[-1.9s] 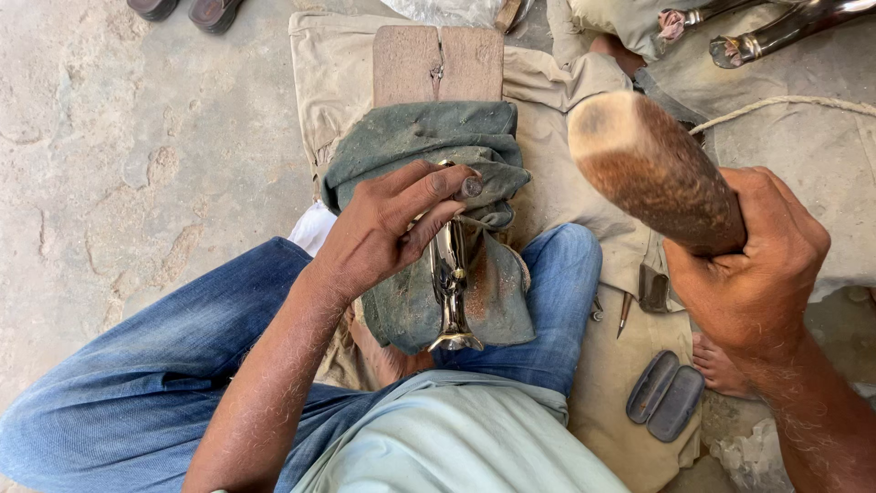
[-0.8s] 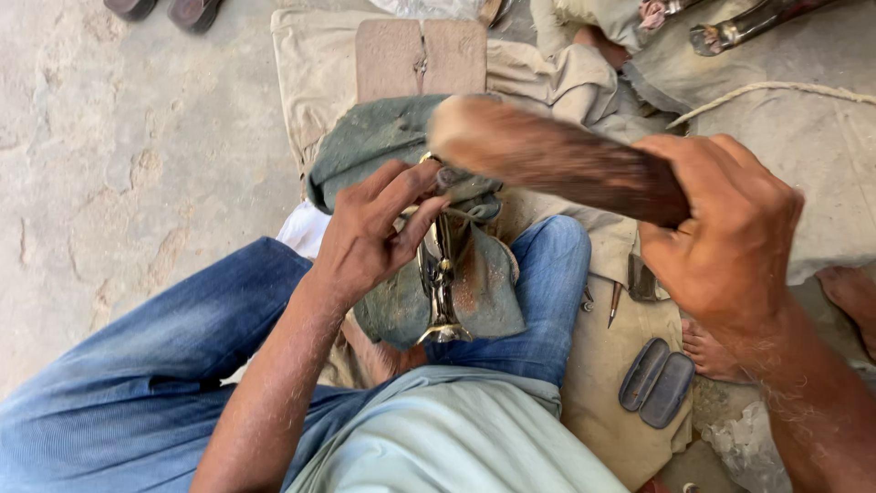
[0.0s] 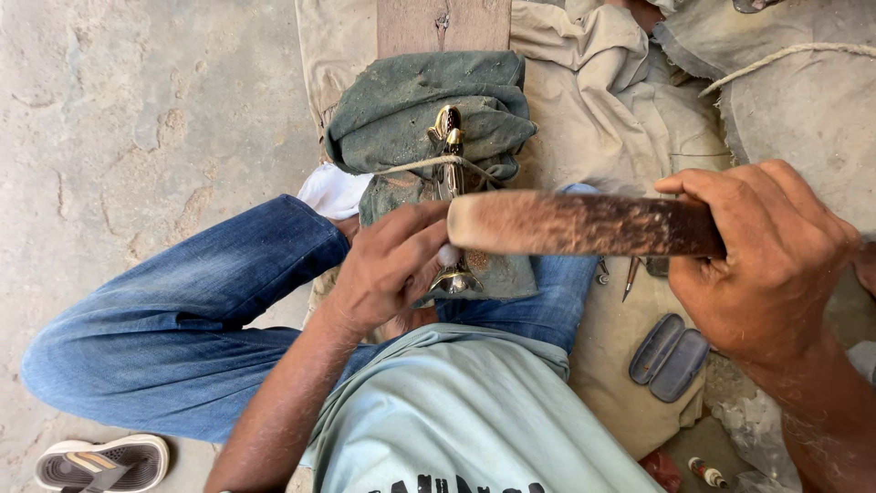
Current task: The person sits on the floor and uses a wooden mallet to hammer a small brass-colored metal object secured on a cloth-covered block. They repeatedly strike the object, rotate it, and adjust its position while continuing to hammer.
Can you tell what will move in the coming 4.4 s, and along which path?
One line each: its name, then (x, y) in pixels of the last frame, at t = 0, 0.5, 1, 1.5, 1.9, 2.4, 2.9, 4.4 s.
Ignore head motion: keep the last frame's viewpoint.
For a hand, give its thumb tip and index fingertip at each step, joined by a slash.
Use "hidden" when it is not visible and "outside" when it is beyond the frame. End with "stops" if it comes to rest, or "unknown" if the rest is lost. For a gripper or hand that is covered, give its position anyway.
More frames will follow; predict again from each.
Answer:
wooden mallet stick: (616, 226) (612, 280) (627, 258) (635, 257) (633, 287) (612, 306) (632, 241) hidden
shiny brass figurine: (452, 185) (452, 185) (452, 185) (452, 185) (452, 185) (452, 185) (452, 185) (491, 229)
small steel punch: (448, 255) (425, 257) (424, 253) (423, 248) (422, 244) (445, 266) hidden hidden
thin holding rope: (435, 162) (435, 162) (435, 162) (435, 162) (435, 162) (435, 162) (435, 162) (501, 178)
left hand: (453, 255)/(454, 221) (440, 243)/(440, 215) (445, 244)/(438, 219) (438, 248)/(445, 223) (453, 241)/(439, 219) (446, 252)/(455, 233) (447, 273)/(458, 249) (497, 190)/(496, 166)
right hand: (688, 218)/(681, 181) (647, 236)/(681, 207) (675, 187)/(687, 195) (683, 220)/(692, 197) (652, 207)/(694, 190) (639, 242)/(673, 226) (664, 210)/(677, 201) (511, 285)/(503, 256)

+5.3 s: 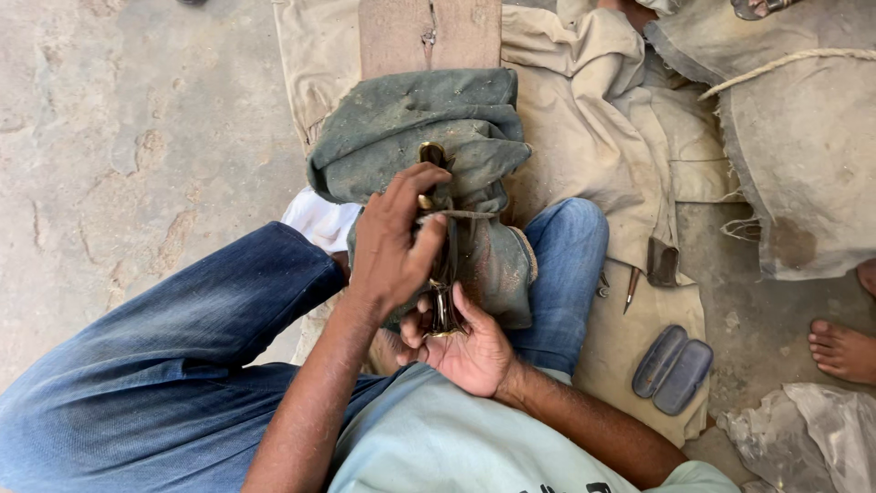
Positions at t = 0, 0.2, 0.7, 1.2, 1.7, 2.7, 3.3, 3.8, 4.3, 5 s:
wooden mallet stick: hidden hidden hidden hidden (630, 216) (635, 266) (628, 303) (607, 243) (615, 263) (631, 230)
shiny brass figurine: (441, 260) (449, 307) (444, 242) (452, 246) stops
small steel punch: hidden hidden hidden (413, 178) (425, 176) (454, 217) (439, 235) (426, 212) (429, 217) (433, 223)
left hand: (442, 224)/(442, 177) (478, 230)/(476, 194) (454, 232)/(451, 184) (395, 207)/(396, 180) (439, 211)/(436, 183) (448, 225)/(457, 190) (440, 230)/(439, 212) (443, 220)/(438, 193) (437, 240)/(456, 206) (451, 218)/(444, 200)
right hand: (461, 283)/(422, 306) (465, 286)/(423, 301) (476, 314)/(456, 305) (508, 216)/(507, 204) (656, 212)/(686, 180) (639, 280)/(674, 245) (638, 266)/(668, 251) (630, 258)/(659, 231) (629, 253)/(661, 260) (640, 250)/(679, 242)

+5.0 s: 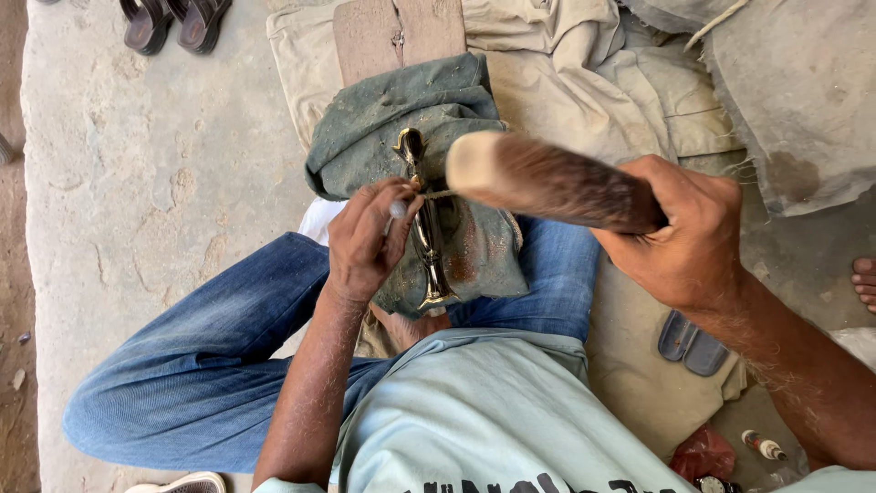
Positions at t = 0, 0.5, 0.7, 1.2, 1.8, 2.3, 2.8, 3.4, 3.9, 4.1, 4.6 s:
wooden mallet stick: (575, 189) (562, 244) (563, 231) (650, 125) (603, 98) (571, 81) (533, 121) (626, 96) (518, 118) (539, 117) (569, 67)
small steel punch: (400, 208) (366, 197) (351, 192) (312, 179) (405, 102) (426, 111) (424, 120) (422, 129) (407, 139) (409, 135) (414, 127)
left hand: (418, 202)/(404, 185) (428, 231)/(432, 207) (416, 229)/(423, 196) (351, 173)/(332, 159) (412, 127)/(407, 97) (415, 129)/(421, 92) (412, 145)/(408, 115) (413, 144)/(417, 112) (409, 148)/(404, 120) (407, 145)/(398, 122) (410, 149)/(410, 120)
right hand: (587, 208)/(620, 194) (582, 222)/(600, 211) (595, 228)/(605, 210) (592, 192)/(613, 188) (570, 174)/(580, 130) (574, 108)/(583, 75) (584, 115)/(574, 84) (573, 124)/(564, 105) (565, 113)/(558, 83) (593, 130)/(564, 89) (550, 103)/(557, 60)

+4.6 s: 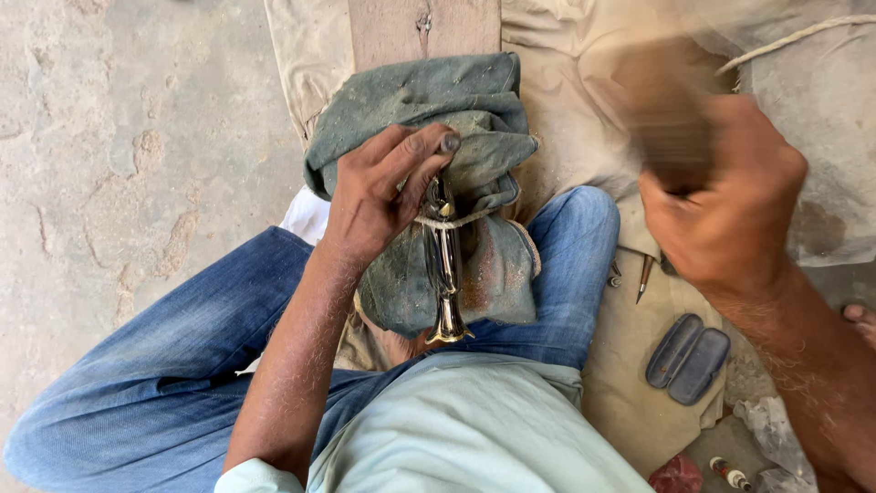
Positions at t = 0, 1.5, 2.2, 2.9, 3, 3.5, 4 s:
wooden mallet stick: (668, 116) (624, 101) (608, 141) (578, 173) (621, 168) (566, 314) (558, 375)
small steel punch: (448, 144) (439, 135) (442, 121) (406, 144) (401, 148) (364, 252) (318, 116)
left hand: (439, 168)/(444, 135) (443, 165)/(433, 124) (449, 151)/(436, 122) (446, 161)/(452, 134) (423, 161)/(403, 135) (384, 274)/(379, 259) (372, 121)/(331, 95)
right hand: (631, 152)/(657, 107) (647, 149)/(668, 105) (615, 205)/(655, 164) (616, 210)/(647, 201) (622, 203)/(655, 197) (551, 334)/(562, 297) (481, 203)/(505, 161)

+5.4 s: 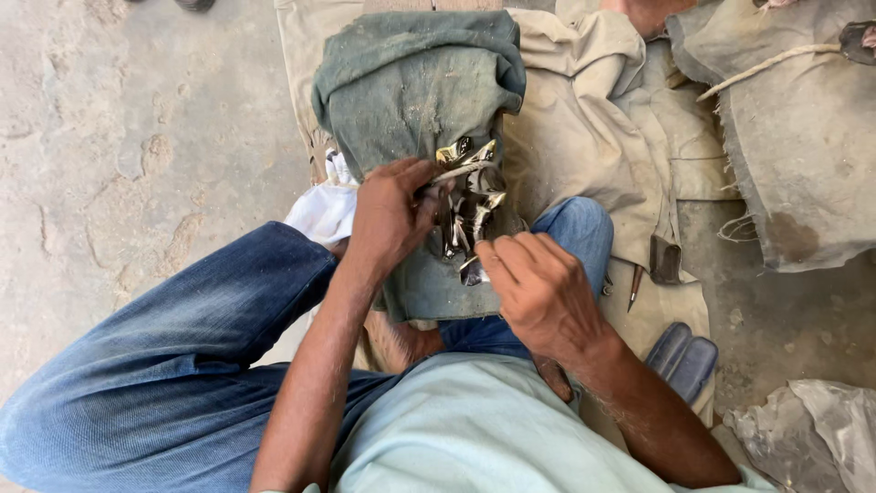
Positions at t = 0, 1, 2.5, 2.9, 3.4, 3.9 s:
wooden mallet stick: (552, 377) hidden (555, 214) (570, 206) (600, 227) (591, 211)
shiny brass figurine: (468, 212) (427, 205) stops
small steel punch: hidden (372, 173) hidden (433, 188) (424, 195) (407, 184)
thin holding rope: (458, 171) (420, 149) stops
left hand: (451, 183)/(441, 176) (389, 191)/(389, 176) (430, 205)/(446, 167) (435, 202)/(436, 162) (426, 206)/(427, 175) (419, 202)/(417, 175)
right hand: (500, 271)/(488, 246) (483, 290)/(458, 267) (613, 247)/(590, 170) (605, 235)/(617, 158) (603, 257)/(645, 176) (618, 232)/(597, 170)

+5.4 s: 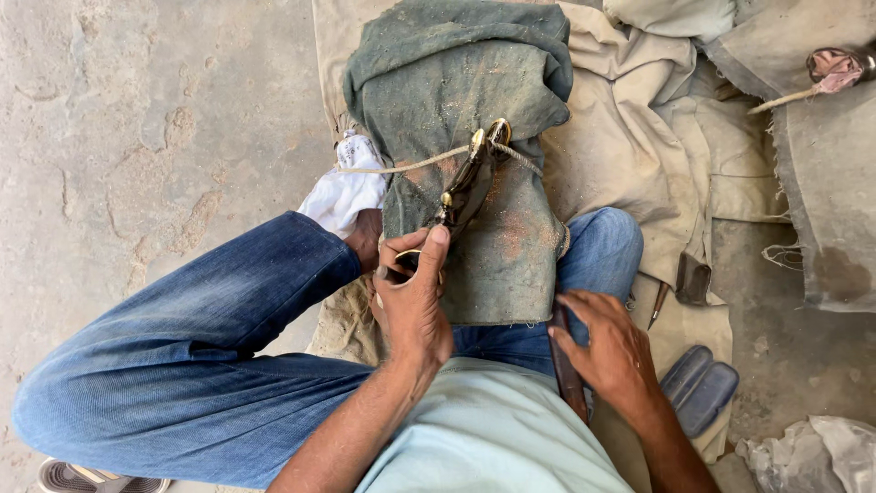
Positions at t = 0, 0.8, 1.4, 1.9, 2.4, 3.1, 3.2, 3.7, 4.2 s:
wooden mallet stick: (567, 359) (670, 243) (633, 196) (650, 198) (605, 240) (661, 170) (675, 240) hidden hidden
shiny brass figurine: (454, 199) (466, 207) (466, 207) (466, 207) (466, 207) (466, 207) (466, 207) (475, 173) (573, 197)
small steel punch: hidden (427, 153) (436, 162) (454, 169) (418, 159) (368, 144) (369, 133) (467, 142) hidden
thin holding rope: (445, 155) (445, 155) (445, 155) (445, 155) (445, 155) (445, 155) (445, 155) (526, 147) (374, 172)
left hand: (436, 237)/(429, 242) (451, 183)/(445, 172) (464, 190)/(444, 151) (469, 195)/(461, 149) (452, 209)/(462, 175) (415, 164)/(408, 156) (395, 151)/(379, 135) (470, 158)/(465, 144) (432, 249)/(434, 251)
right hand: (557, 335)/(567, 299) (627, 293)/(646, 237) (685, 232)/(712, 191) (675, 219)/(716, 179) (674, 226)/(698, 209) (665, 229)/(703, 211) (630, 272)/(671, 243) (452, 262)/(416, 246) (633, 191)/(694, 160)

